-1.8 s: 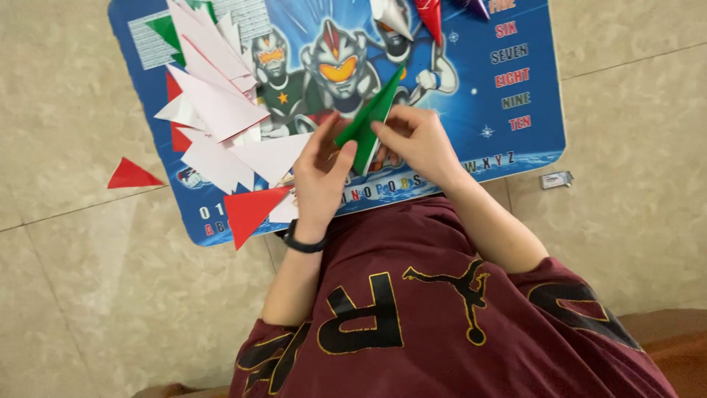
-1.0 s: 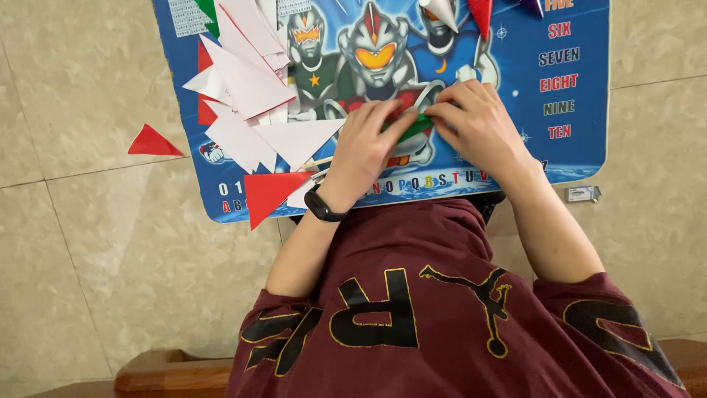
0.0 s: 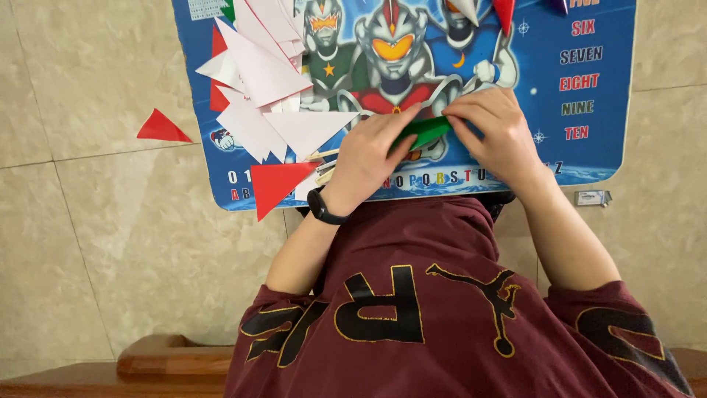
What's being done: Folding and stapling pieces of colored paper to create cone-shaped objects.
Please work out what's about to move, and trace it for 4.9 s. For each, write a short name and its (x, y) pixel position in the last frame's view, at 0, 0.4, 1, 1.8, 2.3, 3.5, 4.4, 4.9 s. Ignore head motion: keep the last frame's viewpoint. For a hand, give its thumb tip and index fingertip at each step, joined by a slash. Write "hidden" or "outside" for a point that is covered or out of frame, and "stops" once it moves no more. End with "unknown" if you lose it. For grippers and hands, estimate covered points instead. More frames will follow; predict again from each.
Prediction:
green paper cone: (425, 132) (425, 131) (434, 147) (423, 137) (448, 112) (439, 103) (434, 124) (456, 125)
left hand: (414, 144)/(420, 105) (412, 129)/(418, 110) (408, 159)/(420, 140) (407, 132)/(415, 127) (415, 143)/(411, 130) (420, 150)/(413, 121) (417, 171)/(425, 163) (417, 166)/(415, 150)
right hand: (450, 122)/(448, 112) (438, 137)/(435, 115) (444, 132)/(447, 118) (432, 156)/(428, 152) (449, 127)/(446, 121) (433, 144)/(432, 133) (442, 148)/(442, 143) (441, 150)/(438, 143)

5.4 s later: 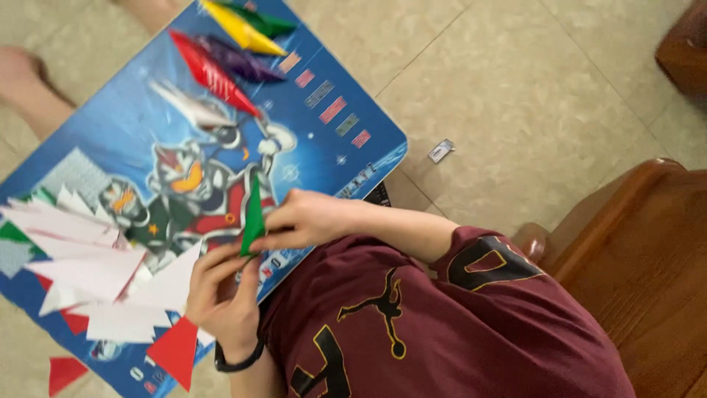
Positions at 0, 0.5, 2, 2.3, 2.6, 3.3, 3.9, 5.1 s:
green paper cone: (253, 217) (253, 228) (257, 190) (255, 191) (251, 190) (128, 258) (149, 242) (217, 240)
cream stapler: (160, 333) (160, 333) (160, 333) (160, 333) (160, 333) (168, 327) (191, 278) (209, 270)
left hand: (254, 259)/(243, 255) (245, 257)/(230, 249) (236, 249)/(218, 232) (233, 242)/(225, 232) (230, 241)/(222, 234) (120, 295)/(124, 284) (137, 286)/(142, 276) (212, 287)/(177, 280)
right hand: (263, 249)/(258, 243) (266, 255)/(267, 247) (261, 213)/(260, 208) (255, 215)/(252, 211) (250, 216)/(248, 213) (227, 308)/(186, 294) (231, 265)/(204, 229) (237, 262)/(218, 241)

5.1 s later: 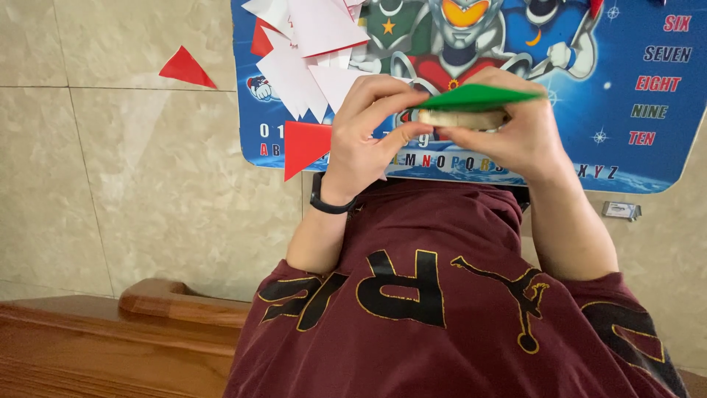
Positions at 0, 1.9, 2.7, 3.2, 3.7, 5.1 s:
green paper cone: (470, 98) (422, 55) (463, 58) (455, 62) (455, 61) hidden
green paper cone: hidden hidden (507, 33) (472, 48) (472, 50) hidden
cream stapler: (458, 117) (438, 122) stops
left hand: (429, 133)/(422, 99) (400, 102)/(407, 87) (432, 109)/(435, 86) (428, 107)/(427, 79) (424, 105)/(422, 76) (382, 99)/(381, 71)

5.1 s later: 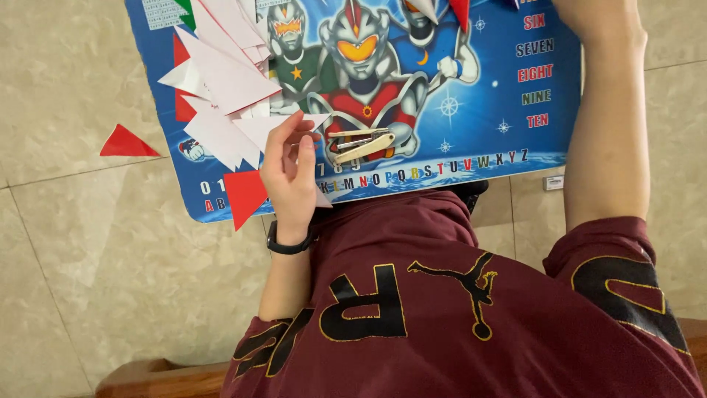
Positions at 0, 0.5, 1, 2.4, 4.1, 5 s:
green paper cone: hidden hidden hidden hidden (280, 60) (360, 102)
left hand: (309, 138)/(301, 114) (221, 158)/(206, 142) (293, 196)/(278, 171) (183, 59)/(180, 67) (273, 67)/(262, 56) (361, 110)/(354, 94)

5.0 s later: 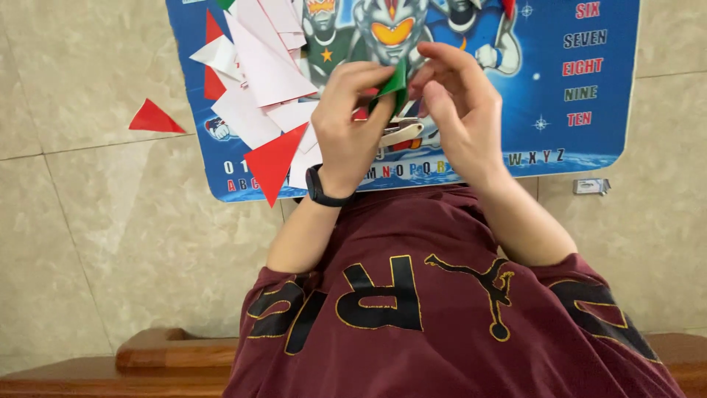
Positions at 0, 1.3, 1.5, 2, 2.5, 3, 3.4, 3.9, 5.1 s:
green paper cone: (394, 84) (421, 99) (435, 76) (464, 80) (478, 90) (478, 84) (457, 97) (416, 89) (440, 71)
left hand: (397, 90)/(393, 72) (404, 101)/(406, 87) (401, 99)/(402, 85) (412, 119)/(410, 106) (418, 130)/(416, 107) (423, 131)/(422, 108) (400, 121)/(399, 107) (387, 122)/(387, 106) (403, 124)/(404, 101)
right hand: (423, 94)/(424, 55) (425, 103)/(427, 107) (445, 97)/(448, 94) (440, 102)/(437, 96) (436, 122)/(438, 121) (439, 101)/(441, 114) (412, 122)/(419, 115) (421, 108)/(426, 112) (434, 110)/(435, 96)

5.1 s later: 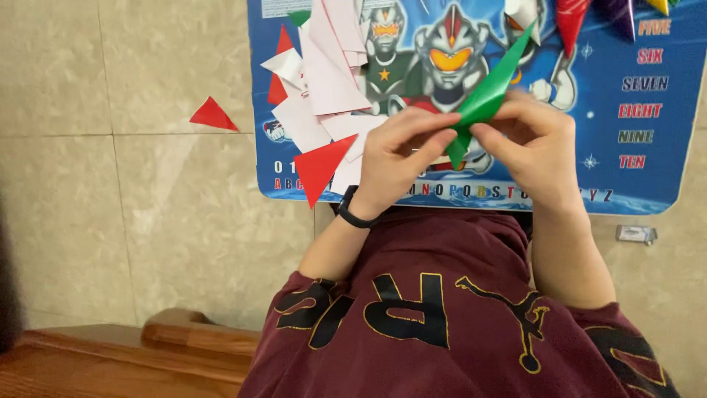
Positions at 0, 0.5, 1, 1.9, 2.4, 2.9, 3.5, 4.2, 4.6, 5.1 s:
green paper cone: (486, 94) (487, 96) (503, 120) (512, 125) (501, 116) (411, 66) (446, 89) (496, 119) stops
cream stapler: (431, 151) (431, 151) (431, 151) (431, 151) (431, 151) (431, 149) (483, 135) (484, 147) (489, 145) (491, 142)
left hand: (443, 139)/(449, 117) (451, 154)/(458, 136) (452, 140)/(449, 126) (458, 145)/(460, 129) (449, 132)/(452, 118) (394, 92)/(401, 82) (415, 109)/(418, 103) (445, 133)/(446, 122) (446, 156)/(448, 119) (452, 152)/(450, 121)
right hand: (475, 129)/(477, 116) (477, 131)/(475, 128) (476, 150)/(477, 136) (480, 135)/(474, 134) (456, 144)/(461, 130) (437, 171)/(437, 125) (471, 154)/(486, 118) (471, 167)/(476, 123) (477, 159)/(488, 126) (479, 155)/(489, 126)

